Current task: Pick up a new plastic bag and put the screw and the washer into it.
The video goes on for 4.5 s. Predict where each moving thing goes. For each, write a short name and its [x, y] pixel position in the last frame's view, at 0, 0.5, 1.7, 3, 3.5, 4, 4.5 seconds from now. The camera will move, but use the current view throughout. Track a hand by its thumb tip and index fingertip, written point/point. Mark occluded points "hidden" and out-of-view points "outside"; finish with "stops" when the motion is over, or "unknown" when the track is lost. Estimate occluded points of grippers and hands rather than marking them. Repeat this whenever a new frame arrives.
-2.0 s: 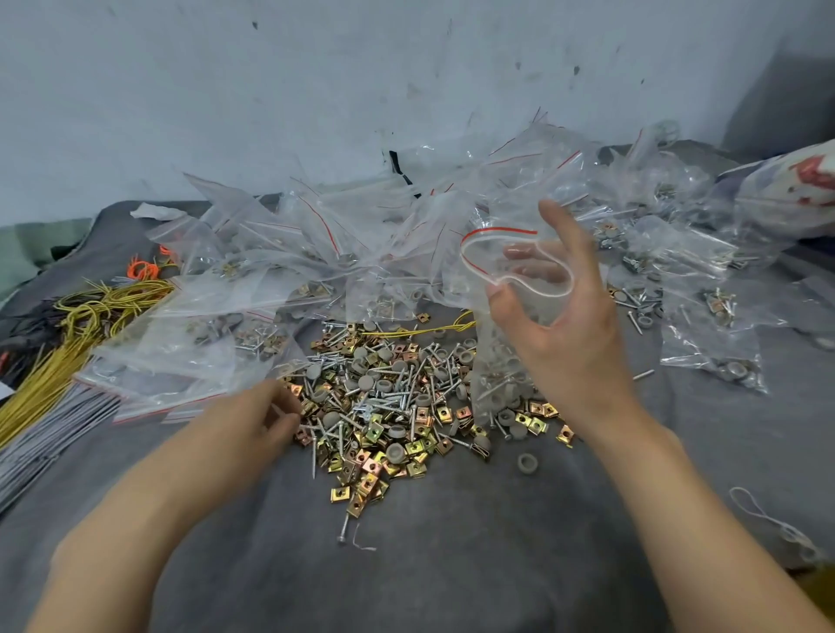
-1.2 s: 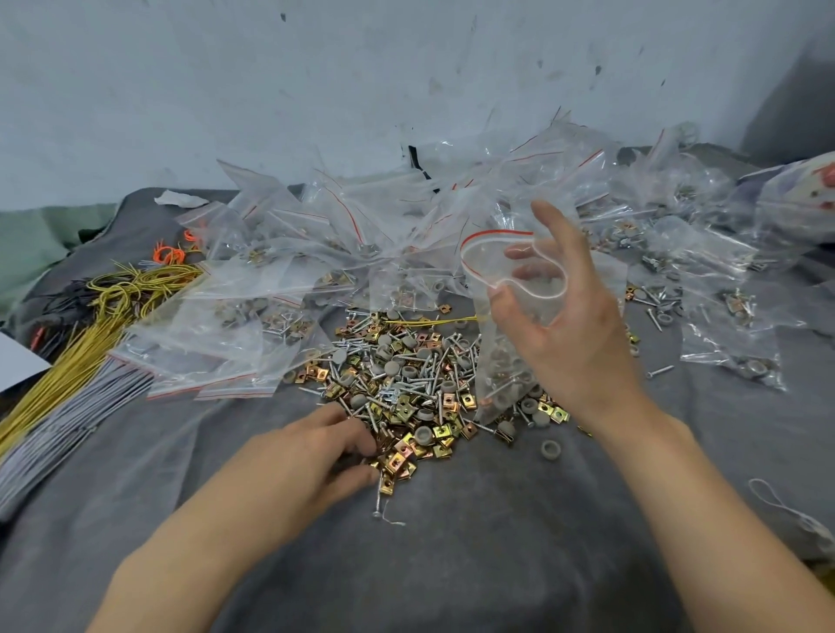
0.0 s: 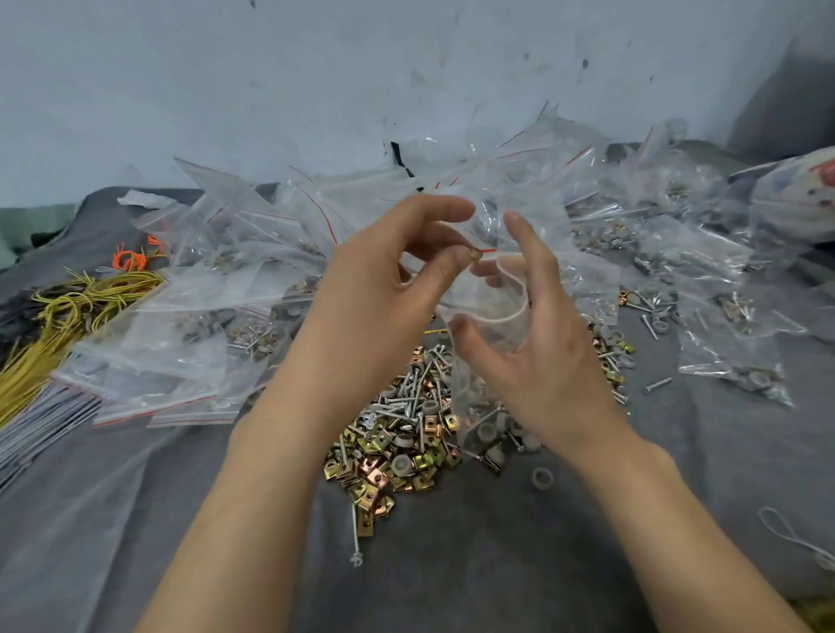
clear zip bag with red strip, holding hardware: [480, 359] [490, 349] stops
bunch of brass clip nuts: hidden hidden [316, 459] [305, 473] [307, 474] [291, 471] hidden
left hand: [463, 247]/[475, 210] [369, 302]/[376, 285] [341, 469]/[349, 446] [316, 477]/[329, 462] [323, 484]/[312, 482] [324, 473]/[311, 471] [334, 444]/[351, 430]
right hand: [453, 323]/[511, 216] [478, 304]/[537, 209] [472, 298]/[530, 208] [480, 296]/[531, 207] [487, 293]/[537, 206] [490, 291]/[540, 205] [486, 296]/[523, 211]

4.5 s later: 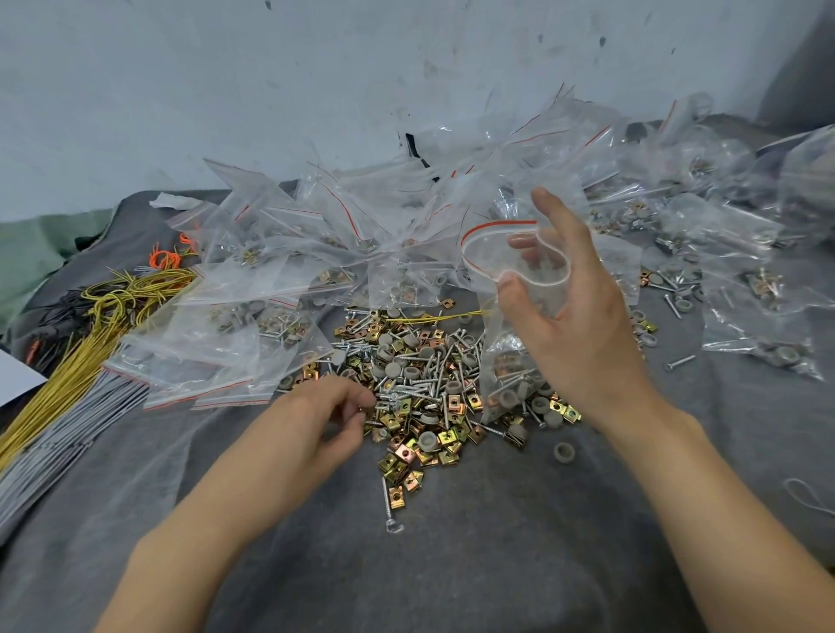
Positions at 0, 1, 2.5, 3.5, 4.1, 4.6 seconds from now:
left hand: [363, 421]/[380, 408] [355, 366]/[378, 377] [416, 215]/[439, 213] [494, 251]/[500, 255] [448, 269]/[462, 267] [435, 256]/[429, 218]
right hand: [505, 276]/[540, 192] [492, 290]/[478, 256] [488, 282]/[496, 251] [481, 279]/[520, 208] [532, 253]/[514, 232] [561, 233]/[539, 243]

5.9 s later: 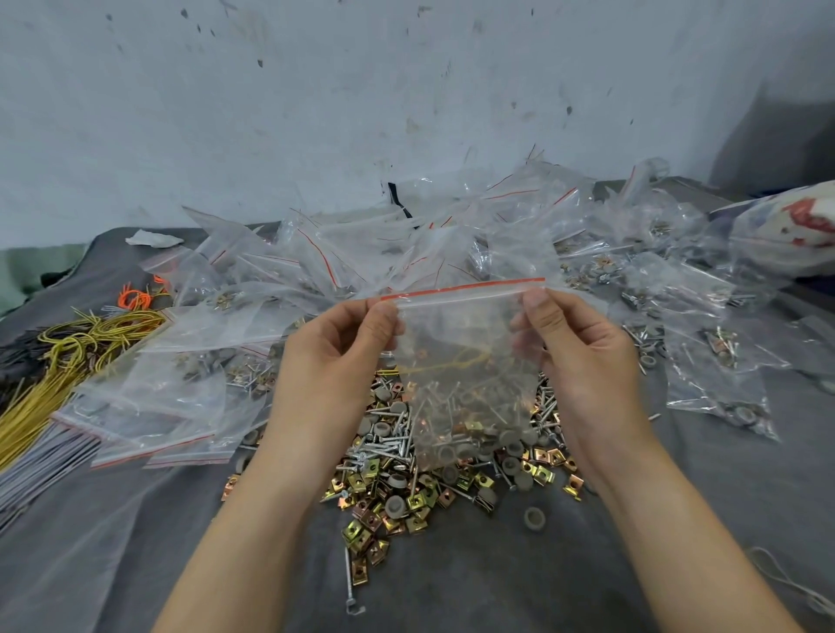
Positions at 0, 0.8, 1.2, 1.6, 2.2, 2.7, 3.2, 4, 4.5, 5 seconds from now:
clear zip bag with red strip, holding hardware: [467, 375] [470, 375] [475, 377] [475, 378] [475, 386] [476, 392] stops
left hand: [385, 303]/[402, 322] [404, 311]/[413, 330] [420, 318]/[430, 323] [422, 319]/[431, 325] [445, 328]/[450, 335] [456, 335]/[460, 340] [460, 331]/[465, 334] [473, 327]/[478, 329] [485, 324]/[484, 321] [485, 322]/[485, 322]
right hand: [533, 294]/[512, 299] [534, 298]/[514, 299] [532, 299]/[513, 305] [531, 300]/[509, 305] [497, 317]/[484, 322] [481, 326]/[472, 323] [481, 327]/[470, 331] [492, 318]/[477, 315] [491, 324]/[478, 315] [485, 334]/[478, 314]

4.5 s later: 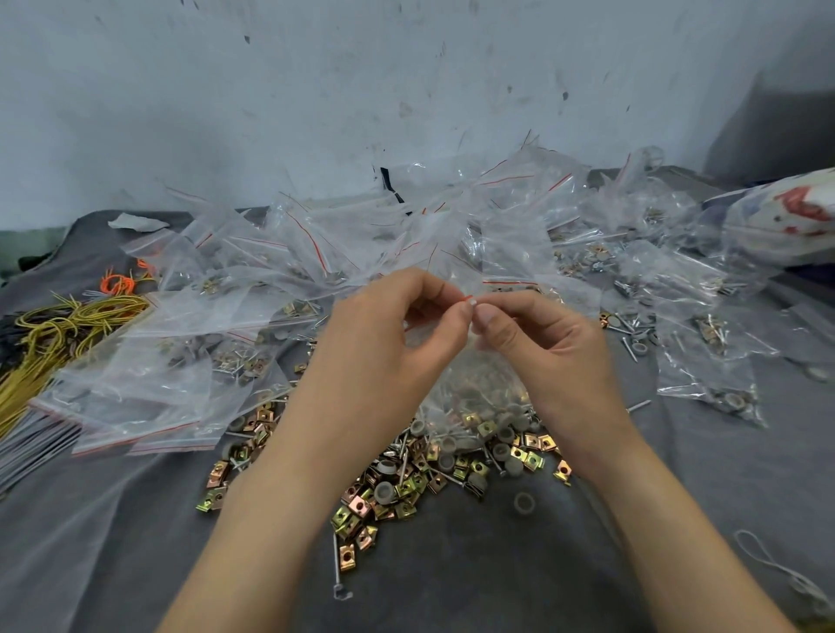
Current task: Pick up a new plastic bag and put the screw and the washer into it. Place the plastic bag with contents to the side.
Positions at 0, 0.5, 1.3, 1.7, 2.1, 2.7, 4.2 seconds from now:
clear zip bag with red strip, holding hardware: [472, 378] [472, 377] [469, 376] [471, 377] [463, 377] [495, 354] hidden
left hand: [477, 306]/[475, 304] [477, 304]/[476, 304] [473, 306]/[469, 310] [483, 309]/[476, 314] [465, 308]/[463, 311] [464, 304]/[466, 308] [224, 147]/[192, 148]
right hand: [483, 306]/[469, 298] [476, 317]/[469, 297] [473, 320]/[465, 312] [481, 300]/[471, 306] [465, 307]/[454, 309] [546, 263]/[548, 278] [613, 250]/[620, 223]

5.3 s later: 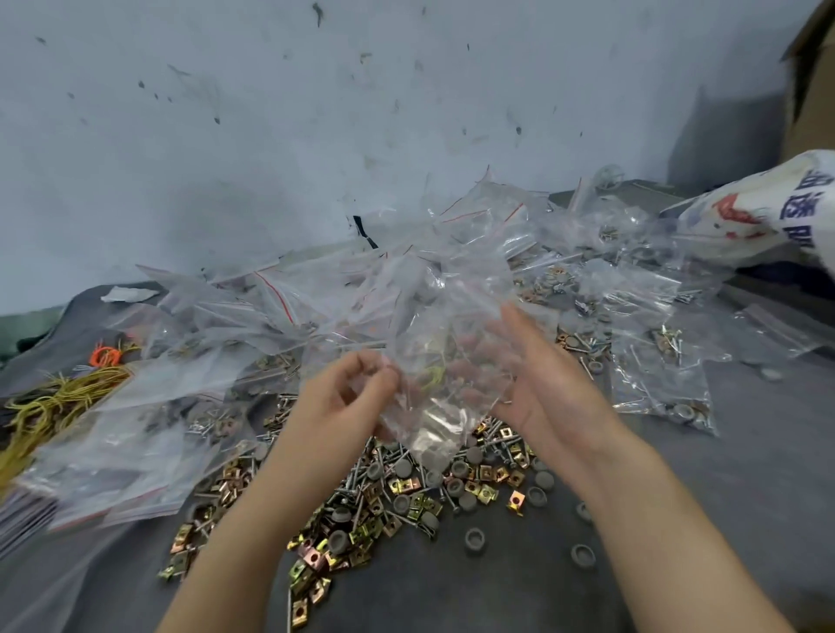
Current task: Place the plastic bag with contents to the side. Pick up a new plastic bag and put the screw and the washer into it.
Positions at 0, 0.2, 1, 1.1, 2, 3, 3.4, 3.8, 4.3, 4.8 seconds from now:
small empty clear zip bag: [444, 372] [425, 369] [400, 388] [401, 384] [394, 366] [428, 393] [426, 403] [420, 402] [410, 436] [415, 440]
left hand: [395, 371]/[407, 388] [368, 384]/[377, 396] [385, 377]/[400, 387] [390, 375]/[401, 389] [400, 384]/[422, 382] [393, 404]/[421, 422] [403, 416]/[414, 400] [403, 419]/[409, 385] [432, 437]/[431, 411] [413, 450]/[436, 429]
right hand: [499, 307]/[469, 324] [475, 346]/[461, 345] [382, 435]/[389, 373] [382, 420]/[388, 371] [390, 394]/[403, 403] [475, 346]/[465, 352] [471, 349]/[461, 361] [461, 349]/[472, 323] [395, 474]/[382, 389] [389, 483]/[387, 407]

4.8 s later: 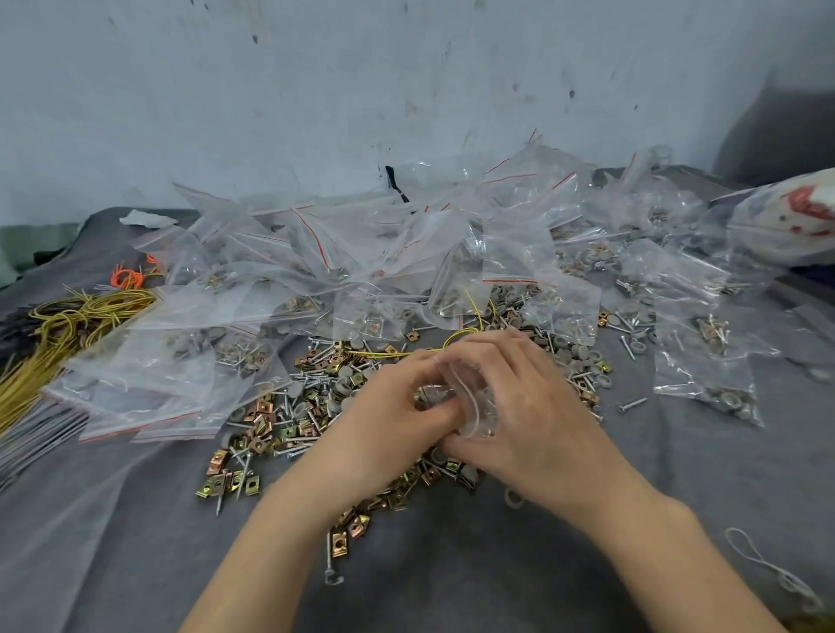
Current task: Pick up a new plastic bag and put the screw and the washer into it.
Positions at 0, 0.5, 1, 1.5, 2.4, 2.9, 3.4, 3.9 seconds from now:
small empty clear zip bag: [465, 395] [460, 393] [483, 368] [454, 357] [458, 346] [471, 324] [472, 331] [456, 345]
left hand: [466, 404]/[493, 385] [486, 413]/[487, 381] [383, 347]/[403, 351] [387, 386]/[373, 348] [341, 331]/[355, 347] [340, 374]/[358, 347] [344, 386]/[370, 342] [335, 349]/[355, 329]
right hand: [443, 432]/[442, 358] [447, 408]/[443, 358] [463, 363]/[476, 335] [434, 373]/[451, 315] [435, 358]/[451, 305] [449, 337]/[471, 283] [451, 345]/[470, 291] [429, 365]/[450, 303]

